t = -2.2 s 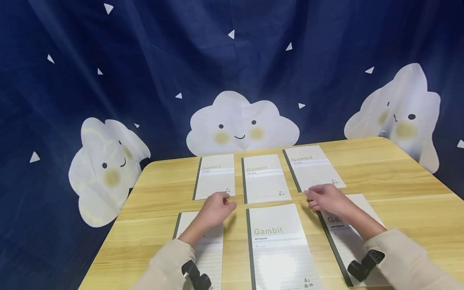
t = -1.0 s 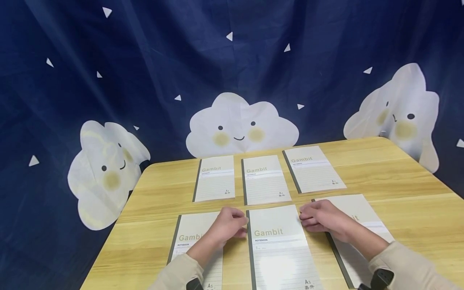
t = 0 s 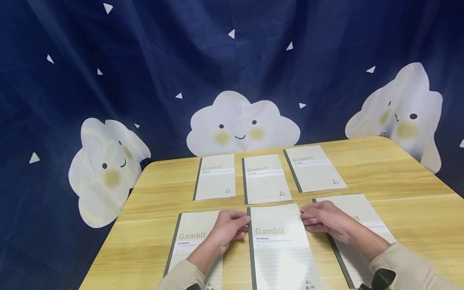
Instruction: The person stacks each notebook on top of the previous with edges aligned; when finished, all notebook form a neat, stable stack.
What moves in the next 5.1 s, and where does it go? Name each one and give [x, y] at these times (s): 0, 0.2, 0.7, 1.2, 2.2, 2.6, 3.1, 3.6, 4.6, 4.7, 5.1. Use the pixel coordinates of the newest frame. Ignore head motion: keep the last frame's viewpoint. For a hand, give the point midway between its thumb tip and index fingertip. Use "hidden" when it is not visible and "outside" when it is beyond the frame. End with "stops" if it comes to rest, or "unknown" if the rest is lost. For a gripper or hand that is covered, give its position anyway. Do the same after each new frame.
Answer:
cream Gambit notebook: [281, 246] [281, 245] [281, 245] [280, 243] [281, 244] [280, 237] [280, 221] [277, 205] [268, 177] [268, 176] [265, 174]
left hand: [248, 220] [248, 219] [248, 218] [247, 218] [247, 218] [247, 209] [247, 200] [246, 185] [243, 161] [243, 160] [240, 159]
right hand: [302, 214] [301, 214] [298, 213] [297, 215] [298, 216] [298, 211] [297, 196] [293, 182] [285, 158] [285, 157] [280, 156]

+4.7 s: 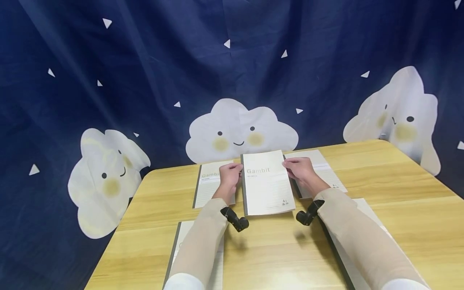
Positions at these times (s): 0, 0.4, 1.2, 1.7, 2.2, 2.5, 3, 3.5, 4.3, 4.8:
left hand: [242, 165] [239, 165] [240, 167] [241, 171] [243, 173] [244, 175] stops
right hand: [283, 161] [279, 160] [279, 162] [278, 166] [280, 171] stops

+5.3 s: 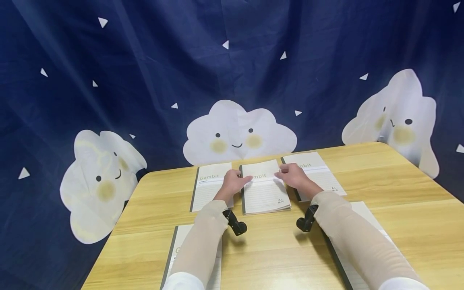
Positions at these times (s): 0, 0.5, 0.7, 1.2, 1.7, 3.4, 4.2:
left hand: [245, 179] [248, 173] [251, 175] [264, 187] [282, 217] [328, 249] [328, 248]
right hand: [278, 170] [290, 167] [295, 169] [312, 175] [331, 180] [390, 226] [388, 228]

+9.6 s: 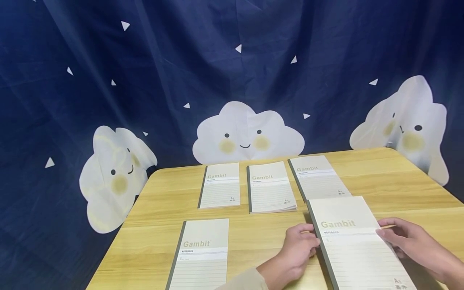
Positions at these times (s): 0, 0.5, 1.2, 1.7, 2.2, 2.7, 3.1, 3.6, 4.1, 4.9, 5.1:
cream Gambit notebook: [355, 242] [335, 236] [303, 221] [287, 210] [279, 195] [275, 187] stops
left hand: [319, 236] [297, 226] [269, 215] [256, 202] [250, 192] [248, 185] [247, 183] [247, 181] [250, 186] [251, 190] [251, 190]
right hand: [378, 228] [357, 226] [324, 210] [308, 203] [298, 190] [293, 183] [290, 181] [288, 183] [289, 193] stops

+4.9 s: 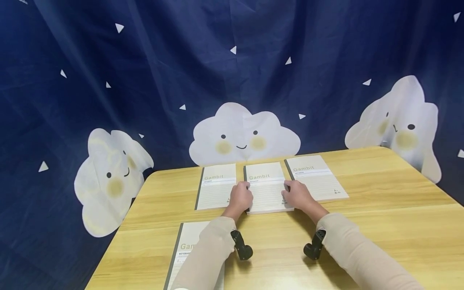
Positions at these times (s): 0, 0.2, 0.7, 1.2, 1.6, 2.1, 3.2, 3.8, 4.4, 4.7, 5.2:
cream Gambit notebook: [187, 251] [187, 251] [187, 251] [187, 251] [187, 251] [187, 251] [187, 251] [208, 253] [204, 252] stops
left hand: [248, 190] [248, 190] [242, 190] [217, 196] [197, 209] [176, 225] [178, 232] [179, 232] [178, 235] stops
right hand: [285, 193] [285, 193] [284, 190] [281, 193] [266, 210] [251, 227] [235, 233] [233, 235] [229, 240] [226, 242] [226, 236]

